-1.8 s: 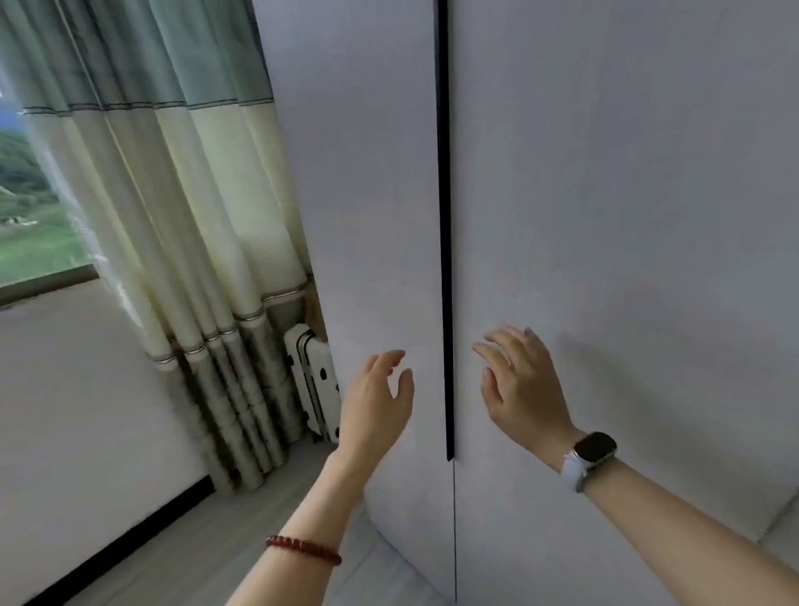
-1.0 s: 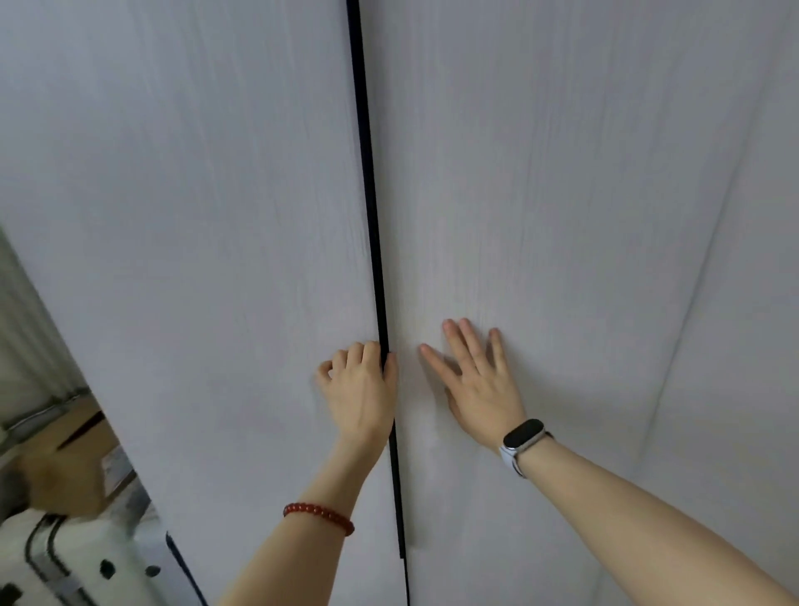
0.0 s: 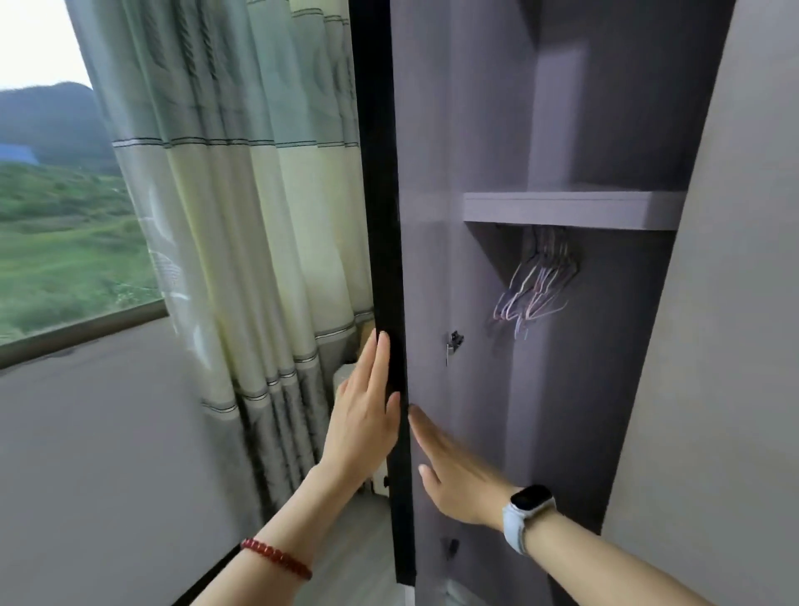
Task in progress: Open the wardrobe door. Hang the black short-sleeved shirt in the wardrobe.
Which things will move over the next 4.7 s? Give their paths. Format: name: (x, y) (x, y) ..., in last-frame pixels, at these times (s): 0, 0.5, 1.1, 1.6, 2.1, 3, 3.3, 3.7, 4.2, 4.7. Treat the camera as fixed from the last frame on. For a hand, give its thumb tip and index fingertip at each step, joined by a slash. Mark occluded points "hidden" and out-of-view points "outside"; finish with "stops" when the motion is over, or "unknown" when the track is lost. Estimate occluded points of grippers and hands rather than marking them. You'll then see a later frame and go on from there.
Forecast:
wardrobe door with long black handle: (415, 275) (395, 285) stops
plain wardrobe door without handle: (724, 350) (724, 350) (724, 350) outside outside outside outside outside hidden hidden
left hand: (392, 386)/(379, 328) (349, 375)/(353, 338) (653, 334)/(637, 292) (694, 312)/(676, 241) (794, 431)/outside unknown
right hand: (413, 456)/(406, 395) (407, 405)/(400, 404) (748, 405)/(735, 357) (773, 399)/(759, 342) outside unknown

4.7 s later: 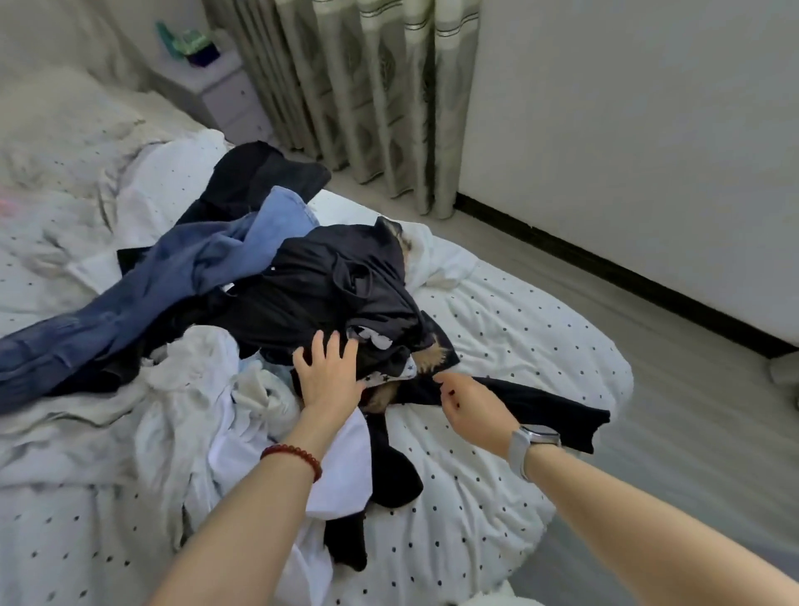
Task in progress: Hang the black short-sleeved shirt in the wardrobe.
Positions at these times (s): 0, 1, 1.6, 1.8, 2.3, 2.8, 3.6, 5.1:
black short-sleeved shirt with star collar: (327, 322) (500, 163) outside hidden hidden hidden hidden hidden
left hand: (361, 371)/(351, 331) outside unknown
right hand: (442, 387)/(431, 371) outside unknown

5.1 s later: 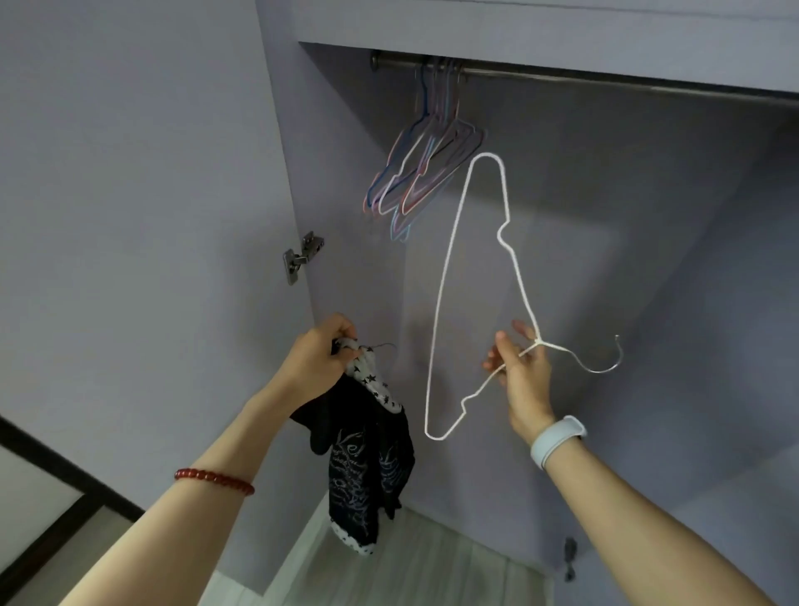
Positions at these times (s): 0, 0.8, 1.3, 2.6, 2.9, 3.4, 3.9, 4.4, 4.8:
black short-sleeved shirt with star collar: (360, 450) (319, 461) (320, 444) (294, 425) (283, 393) (348, 378) (363, 396) (367, 408) (345, 396)
white wire hanger: (487, 306) (447, 344) (398, 269) (361, 218) (330, 283) (381, 269) (379, 296) (357, 293) (328, 287)
left hand: (353, 343)/(352, 338) (316, 340)/(321, 338) (294, 335)/(306, 331) (249, 274)/(260, 273) (221, 232)/(232, 236) (191, 292)/(199, 296) (256, 311)/(258, 311) (294, 315)/(297, 313) (248, 304)/(261, 316)
right hand: (500, 336)/(506, 326) (482, 330)/(486, 349) (437, 271)/(447, 287) (410, 200)/(405, 223) (388, 259)/(374, 288) (425, 216)/(419, 249) (372, 247)/(393, 279) (352, 262)/(356, 277) (449, 295)/(434, 274)

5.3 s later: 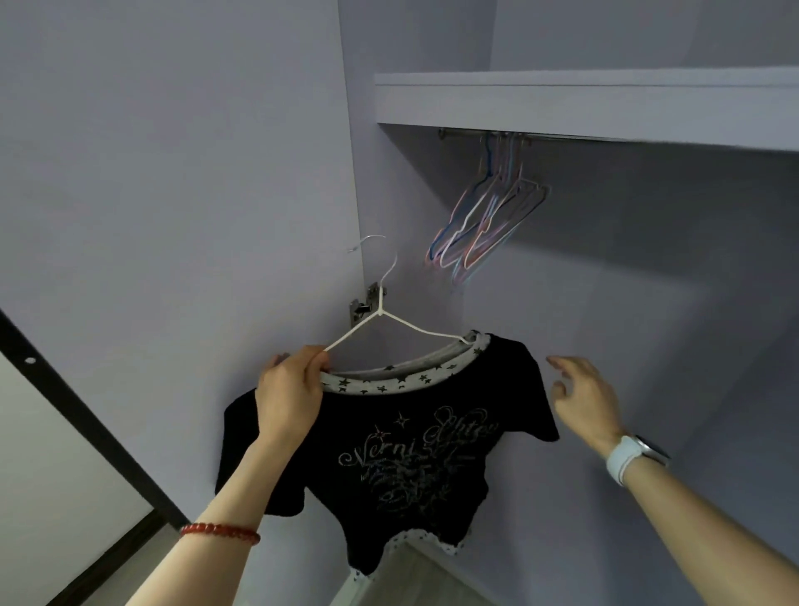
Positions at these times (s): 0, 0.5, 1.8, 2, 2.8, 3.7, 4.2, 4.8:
black short-sleeved shirt with star collar: (399, 450) (450, 447) (628, 389) (690, 393) outside (794, 422) hidden hidden
white wire hanger: (381, 335) (448, 340) (694, 260) (788, 251) outside hidden hidden hidden
left hand: (311, 353)/(324, 358) (375, 343)/(384, 359) (560, 230)/(571, 172) (664, 217)/(724, 128) (739, 208)/outside (408, 461)/(394, 425) outside unknown
right hand: (560, 386)/(549, 364) (551, 371)/(541, 371) (756, 328)/(758, 340) outside outside (505, 462)/(493, 445) outside unknown

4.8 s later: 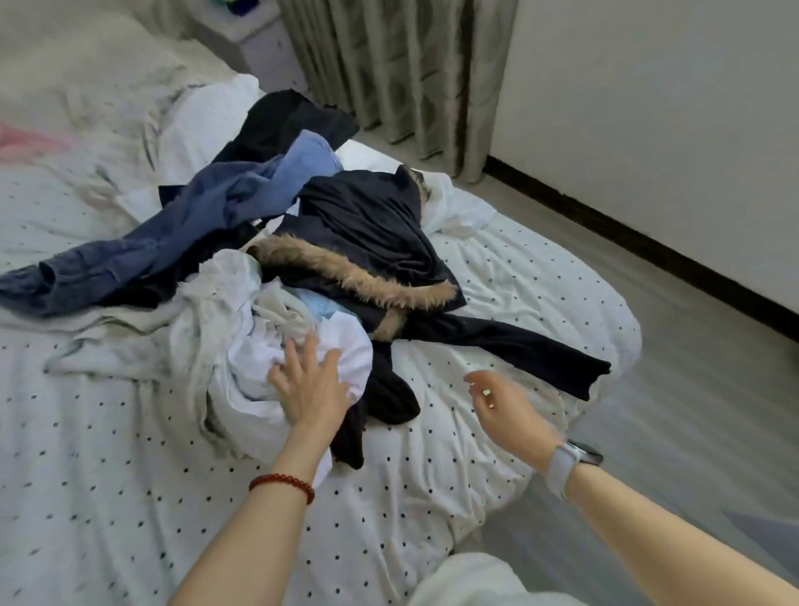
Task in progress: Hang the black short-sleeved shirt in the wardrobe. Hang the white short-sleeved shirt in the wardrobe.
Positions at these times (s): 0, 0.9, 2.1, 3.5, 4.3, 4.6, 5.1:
white shirt with bear prints: (300, 381) (208, 102) hidden hidden hidden hidden hidden
left hand: (348, 376)/(335, 341) (391, 9)/outside unknown
right hand: (477, 386)/(462, 374) outside unknown

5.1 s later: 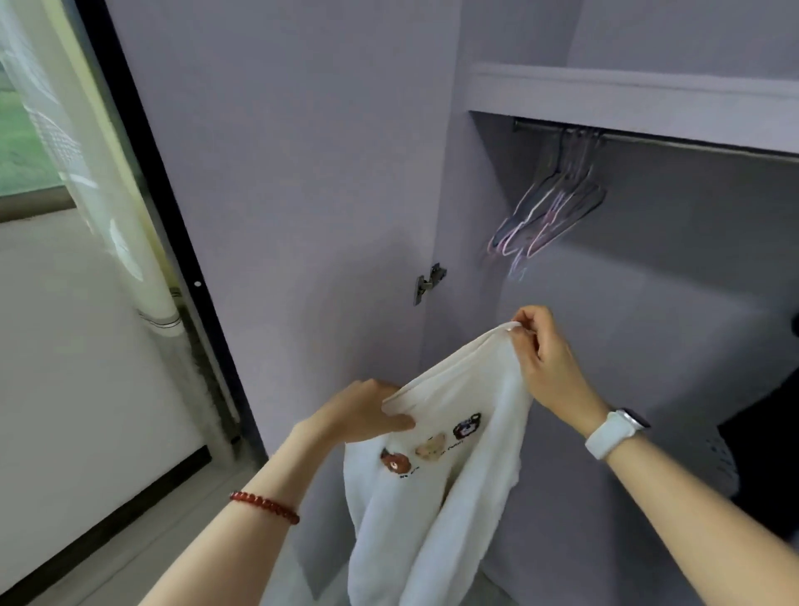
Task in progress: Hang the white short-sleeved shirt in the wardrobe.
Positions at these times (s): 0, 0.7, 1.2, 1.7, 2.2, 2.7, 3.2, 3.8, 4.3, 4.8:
white shirt with bear prints: (431, 469) (497, 361) (468, 341) (491, 388) (484, 477) (490, 506) (505, 490) (467, 462) (436, 452) (424, 460)
white wire hanger: hidden hidden (574, 213) (630, 241) (710, 390) (672, 419) (605, 410) (545, 269) (530, 216) (519, 214)
left hand: (414, 419)/(409, 405) (486, 266)/(480, 289) (475, 261)/(465, 279) (497, 297)/(500, 309) (495, 377)/(500, 383) (491, 417)/(493, 431) (506, 416)/(501, 416) (461, 361)/(473, 360) (423, 326)/(435, 320) (401, 330)/(405, 322)
right hand: (510, 325)/(510, 325) (567, 268)/(557, 269) (548, 232)/(544, 236) (585, 293)/(590, 289) (605, 404)/(599, 391) (642, 426)/(625, 425) (638, 406)/(613, 416) (594, 283)/(600, 304) (531, 244)/(540, 262) (547, 234)/(549, 256)

